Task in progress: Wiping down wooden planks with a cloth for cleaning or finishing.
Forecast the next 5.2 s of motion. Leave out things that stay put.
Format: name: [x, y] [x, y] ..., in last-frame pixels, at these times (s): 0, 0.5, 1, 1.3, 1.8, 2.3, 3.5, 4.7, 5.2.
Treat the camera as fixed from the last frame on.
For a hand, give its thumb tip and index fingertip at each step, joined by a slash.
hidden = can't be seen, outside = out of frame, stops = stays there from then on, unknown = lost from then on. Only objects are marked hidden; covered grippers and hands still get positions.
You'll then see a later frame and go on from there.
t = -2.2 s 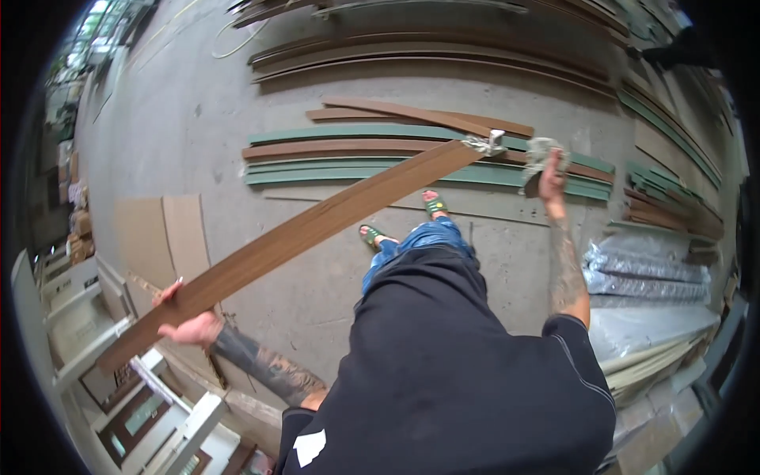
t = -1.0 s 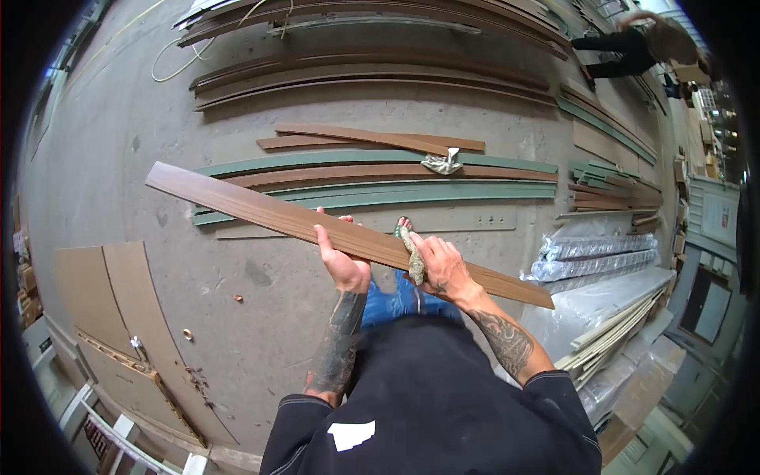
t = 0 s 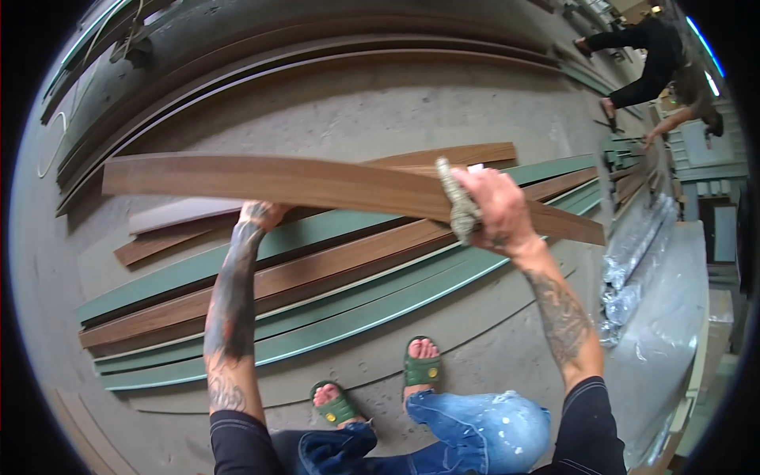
short brown wood-grain plank: [350, 188] [336, 247] [334, 191] [297, 195] [323, 179] stops
short brown wood-grain plank: [220, 208] [324, 187] [337, 179] stops
grey-green wiping cloth: [458, 204] [389, 234] [354, 180] [349, 175] [449, 148] [497, 224] [497, 278] [442, 336] [448, 284]
crumpled white rag: [477, 170] [477, 170] [477, 170] [477, 170] [477, 170] [481, 187] [545, 262] [555, 260] [555, 260]
long brown plank with green underside: [327, 226] [327, 226] [327, 226] [327, 226] [327, 226] [327, 226] [286, 236] [354, 219] [343, 235]
left hand: [293, 203]/[289, 186] [304, 209]/[302, 180] [310, 240]/[294, 234] [259, 251]/[252, 238] [254, 254]/[241, 231] [253, 254]/[245, 227] [254, 263]/[237, 240] [247, 271]/[232, 251] [257, 288]/[242, 259]
right hand: [462, 210]/[459, 172] [409, 243]/[385, 207] [369, 193]/[352, 167] [353, 176]/[348, 164] [461, 137]/[462, 136] [499, 206]/[505, 200] [499, 263]/[498, 256] [444, 337]/[438, 323] [450, 285]/[451, 274]

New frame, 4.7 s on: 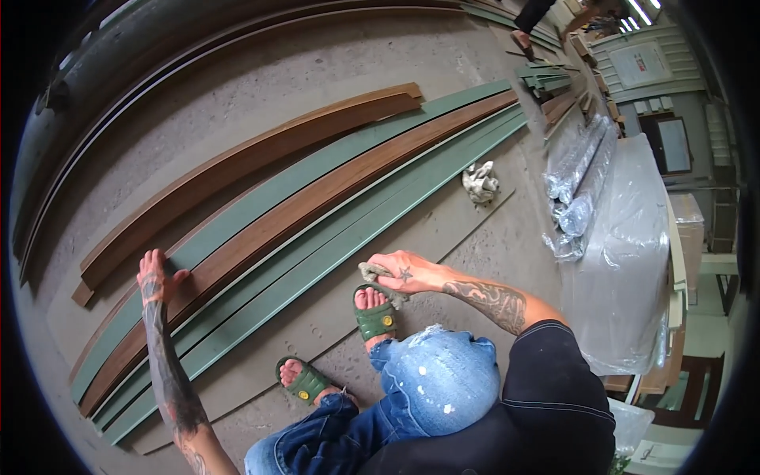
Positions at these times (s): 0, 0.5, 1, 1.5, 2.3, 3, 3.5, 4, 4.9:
short brown wood-grain plank: [232, 164] [232, 164] [232, 164] [248, 170] [241, 197] [261, 278] [195, 369] [208, 281] [226, 316]
grey-green wiping cloth: [380, 280] [369, 226] [319, 143] [353, 150] [209, 204] [397, 226] [285, 332] [266, 282] [345, 252]
long brown plank with green underside: [267, 194] [256, 214] [208, 256] stops
left hand: [180, 274]/[162, 258] [192, 287]/[172, 262] [194, 288]/[170, 259] [199, 211]/[191, 169] [188, 238]/[181, 201] [156, 376]/[100, 352] unknown
right hand: [381, 280]/[372, 268] [372, 226]/[369, 215] [320, 142]/[316, 118] [366, 129]/[363, 124] [223, 190]/[199, 171] [407, 213]/[392, 185] [318, 334]/[253, 311] [293, 256]/[268, 236] [370, 265]/[344, 224]

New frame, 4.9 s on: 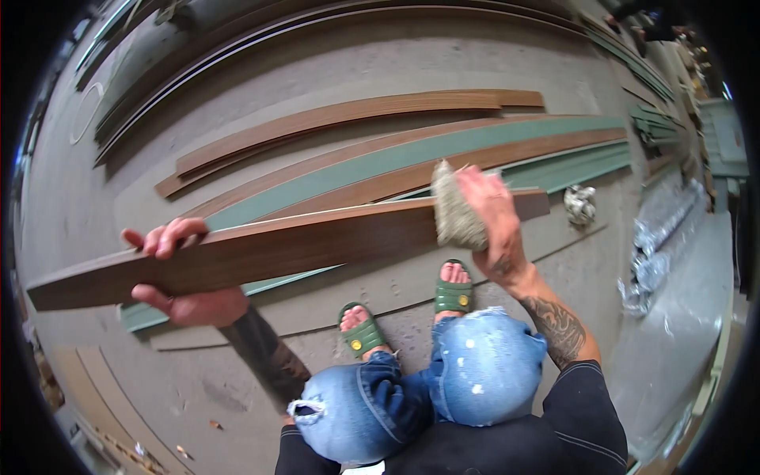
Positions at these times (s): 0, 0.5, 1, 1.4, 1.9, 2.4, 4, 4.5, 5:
short brown wood-grain plank: [315, 241] [247, 300] [268, 311] [225, 310] [203, 242] [243, 244] [204, 262] [318, 268] [286, 277]
grey-green wiping cloth: [455, 210] [410, 204] [390, 261] [440, 211] [573, 201] [516, 185] [69, 230] [179, 294] [443, 202]
left hand: [139, 303]/[133, 234] [129, 345]/[100, 285] [131, 334]/[107, 271] [133, 326]/[112, 271] [180, 260]/[191, 207] [189, 267]/[214, 216] [202, 312]/[241, 235] [198, 264]/[163, 292] [134, 326]/[148, 297]
right hand: [472, 231]/[463, 183] [421, 242]/[405, 183] [400, 293]/[390, 277] [455, 212]/[460, 204] [573, 213]/[574, 201] [525, 173]/[521, 167] [84, 233]/[73, 209] [212, 341]/[180, 324] [466, 227]/[447, 207]

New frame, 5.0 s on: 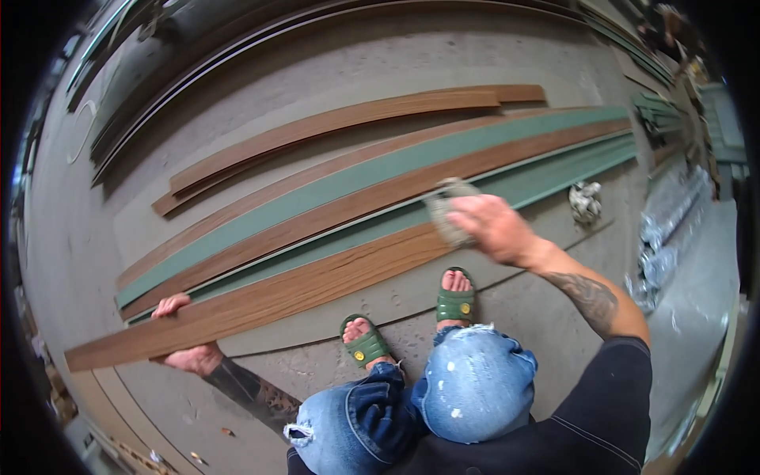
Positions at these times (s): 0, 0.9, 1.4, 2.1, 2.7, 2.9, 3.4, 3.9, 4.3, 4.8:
short brown wood-grain plank: [291, 293] [318, 280] [334, 280] [316, 284] [323, 275] [325, 284] [326, 295] [340, 289] [329, 295] [332, 295]
short brown wood-grain plank: [327, 121] [327, 121] [327, 121] [341, 110] [336, 119] stops
grey-green wiping cloth: [451, 210] [371, 92] [525, 104] [438, 92] [486, 78] [466, 120] [453, 113] stops
left hand: [145, 346]/[156, 318] [171, 311]/[189, 288] [168, 334]/[180, 312] [167, 362]/[175, 338] [175, 339]/[188, 316] [173, 340]/[186, 319] [175, 349]/[187, 326] [175, 332]/[192, 310] [177, 338]/[195, 315] [177, 340]/[194, 317]
right hand: [475, 236]/[455, 217] [386, 113]/[374, 95] [524, 105]/[524, 97] [456, 106]/[433, 85] [502, 60]/[491, 64] [452, 97]/[460, 102] [439, 86]/[444, 85] stops

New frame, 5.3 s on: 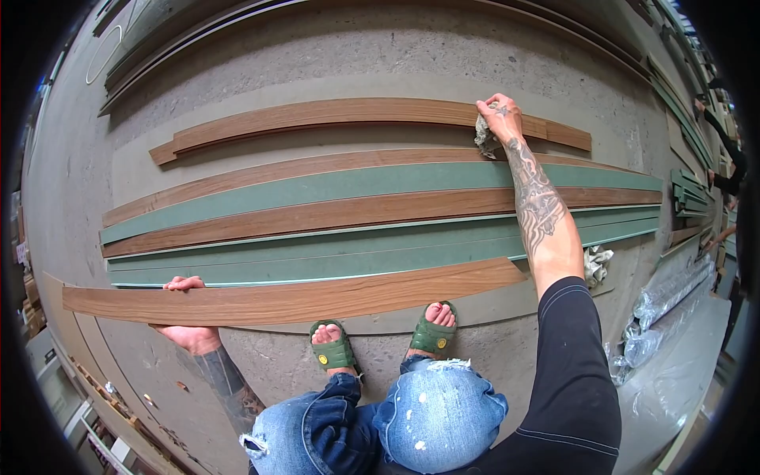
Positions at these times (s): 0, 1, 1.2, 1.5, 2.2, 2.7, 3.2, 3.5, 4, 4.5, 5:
short brown wood-grain plank: [303, 300] [304, 301] [307, 302] [320, 297] [319, 304] [234, 295] [412, 111] [396, 113] [381, 120] [362, 117] [362, 117]
grey-green wiping cloth: [487, 134] [488, 132] [493, 109] [466, 102] [394, 144] [426, 239] [507, 83] [501, 106] [498, 177] [428, 296] [430, 308]
long brown plank with green underside: [386, 180] [386, 180] [386, 180] [386, 180] [386, 180] [386, 180] [386, 180] [386, 180] [386, 180] [386, 180] [370, 174]
left hand: [145, 311]/[166, 292] [148, 311]/[168, 293] [147, 317]/[165, 299] [148, 313]/[166, 295] [145, 309]/[164, 292] [153, 249]/[182, 215] [274, 135]/[286, 133] [284, 130]/[295, 130] [289, 131]/[290, 139] [309, 188]/[299, 154] [328, 190]/[305, 153]
right hand: [479, 103]/[487, 106] [481, 99]/[491, 102] [505, 81]/[513, 92] [459, 108]/[461, 97] [415, 134]/[411, 125] [425, 275]/[424, 230] [471, 135]/[465, 98] [466, 133]/[466, 99] [484, 178]/[496, 173] [417, 297]/[429, 294] [419, 306]/[431, 300]

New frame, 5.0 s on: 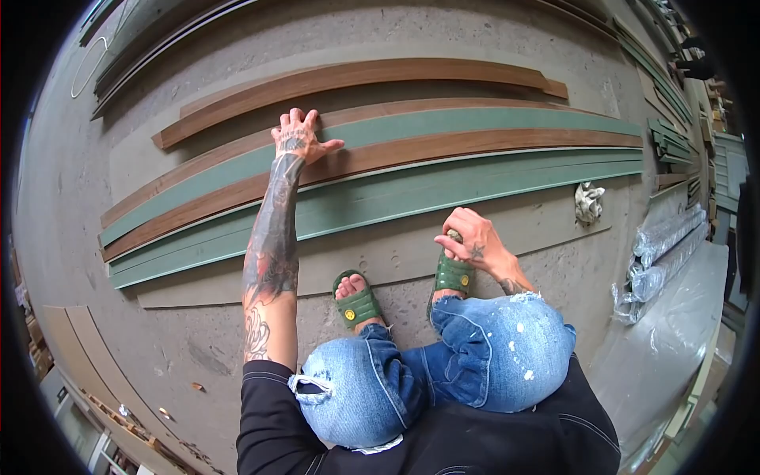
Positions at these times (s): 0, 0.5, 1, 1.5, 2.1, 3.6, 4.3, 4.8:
grey-green wiping cloth: [452, 239] [450, 171] [449, 164] [488, 125] hidden hidden hidden hidden
long brown plank with green underside: [380, 126] [419, 125] [434, 124] [411, 137] hidden hidden hidden hidden
left hand: [341, 146]/[316, 116] [336, 159]/[315, 130] [328, 155]/[312, 133] [320, 157]/[318, 156] unknown
right hand: [442, 238]/[452, 232] [444, 180]/[453, 169] [442, 168]/[452, 161] [447, 142]/[443, 128] unknown

